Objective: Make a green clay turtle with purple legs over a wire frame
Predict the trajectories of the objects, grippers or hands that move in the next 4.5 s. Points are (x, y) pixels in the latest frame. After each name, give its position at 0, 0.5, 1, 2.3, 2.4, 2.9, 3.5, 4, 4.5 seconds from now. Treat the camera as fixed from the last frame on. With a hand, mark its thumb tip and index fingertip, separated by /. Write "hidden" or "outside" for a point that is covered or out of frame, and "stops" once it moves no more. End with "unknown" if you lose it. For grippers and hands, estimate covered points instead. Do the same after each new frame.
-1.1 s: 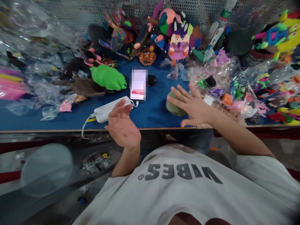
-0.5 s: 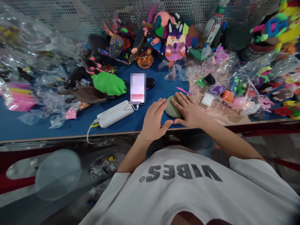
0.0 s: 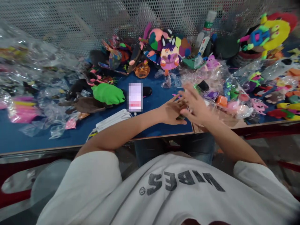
olive green clay disc: (179, 112) hidden hidden (172, 110) (170, 107) (164, 112) stops
right hand: (183, 112)/(180, 91) (166, 123)/(154, 107) (168, 116)/(158, 102) (174, 86)/(173, 88) (171, 94)/(172, 96) (181, 96)/(180, 96) (221, 94)/(215, 94) (209, 90)/(207, 87) (204, 85)/(203, 76)

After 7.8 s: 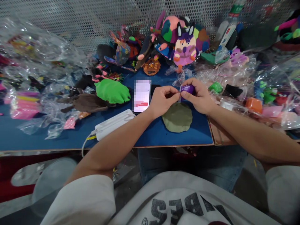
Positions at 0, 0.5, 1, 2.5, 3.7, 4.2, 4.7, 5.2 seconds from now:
purple clay in clear bag: (187, 90) (185, 89) (180, 92) hidden (177, 89) stops
left hand: (185, 95)/(179, 96) (184, 93)/(178, 97) (179, 99)/(178, 101) (173, 88)/(176, 92) (175, 86)/(175, 88) (176, 88)/(176, 90) (185, 99)/(182, 81) (184, 98)/(183, 82)
right hand: (182, 93)/(182, 88) (184, 90)/(187, 83) (179, 92)/(183, 97) (151, 83)/(144, 85) (156, 60)/(152, 64) (179, 96)/(180, 95) (179, 86)/(184, 90) (177, 88)/(185, 91)

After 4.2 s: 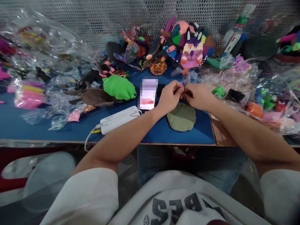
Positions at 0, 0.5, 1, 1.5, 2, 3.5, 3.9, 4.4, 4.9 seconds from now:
left hand: (182, 88)/(182, 91) (190, 100)/(188, 82) (189, 99)/(189, 84) (187, 93)/(184, 90) (181, 92)/(180, 95) (184, 94)/(184, 97) (181, 90)/(178, 99) (180, 94)/(180, 97) (184, 90)/(180, 96)
right hand: (184, 96)/(185, 95) (186, 87)/(190, 91) (183, 89)/(191, 92) (182, 87)/(190, 92) (180, 86)/(188, 92) (185, 92)/(187, 93) (181, 96)/(183, 98) (185, 98)/(186, 98) (185, 97)/(186, 98)

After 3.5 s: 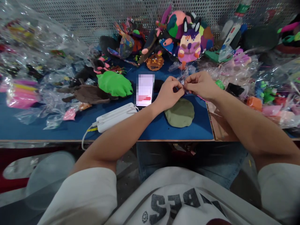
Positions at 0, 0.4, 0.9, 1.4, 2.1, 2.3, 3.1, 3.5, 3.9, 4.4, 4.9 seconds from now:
purple clay in clear bag: (181, 88) (180, 92) (181, 88) (183, 81) (184, 80) (185, 79) (178, 83) (179, 84) (179, 89) (180, 86) (182, 84)
left hand: (182, 89)/(182, 92) (179, 85)/(176, 94) (177, 89)/(178, 92) (181, 85)/(178, 91) (186, 86)/(178, 94) (184, 85)/(179, 95) (177, 90)/(177, 78) (176, 83)/(173, 87) (177, 89)/(176, 89) (179, 81)/(176, 87) (177, 86)/(178, 85)
right hand: (183, 87)/(184, 88) (178, 91)/(181, 94) (183, 94)/(184, 93) (182, 92)/(184, 93) (183, 92)/(186, 95) (185, 93)/(190, 94) (186, 88)/(188, 90) (183, 89)/(184, 90) (183, 88)/(182, 87) (183, 81)/(185, 86) (182, 86)/(183, 85)

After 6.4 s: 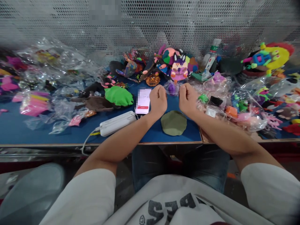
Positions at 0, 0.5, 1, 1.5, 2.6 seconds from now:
purple clay in clear bag: (172, 89) (173, 95) (173, 92) (172, 96) (171, 93)
plastic water bottle with green label: (211, 56) (211, 56) (211, 56) (211, 56) (220, 24)
right hand: (184, 84)/(182, 94) (176, 89)/(180, 95) (177, 90)/(177, 91) (197, 58)/(197, 59) outside

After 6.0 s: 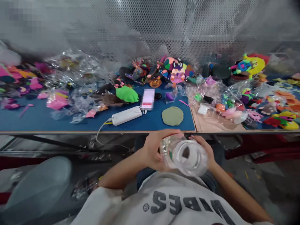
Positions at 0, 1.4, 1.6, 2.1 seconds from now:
plastic water bottle with green label: (180, 154) (176, 139) (178, 129) (153, 57)
left hand: (180, 172)/(178, 133) (172, 149)/(171, 131) (176, 137)/(174, 121) (175, 107)/(177, 107)
right hand: (194, 149)/(191, 138) (183, 130)/(182, 133) (181, 121)/(184, 120) (146, 28)/(159, 37)

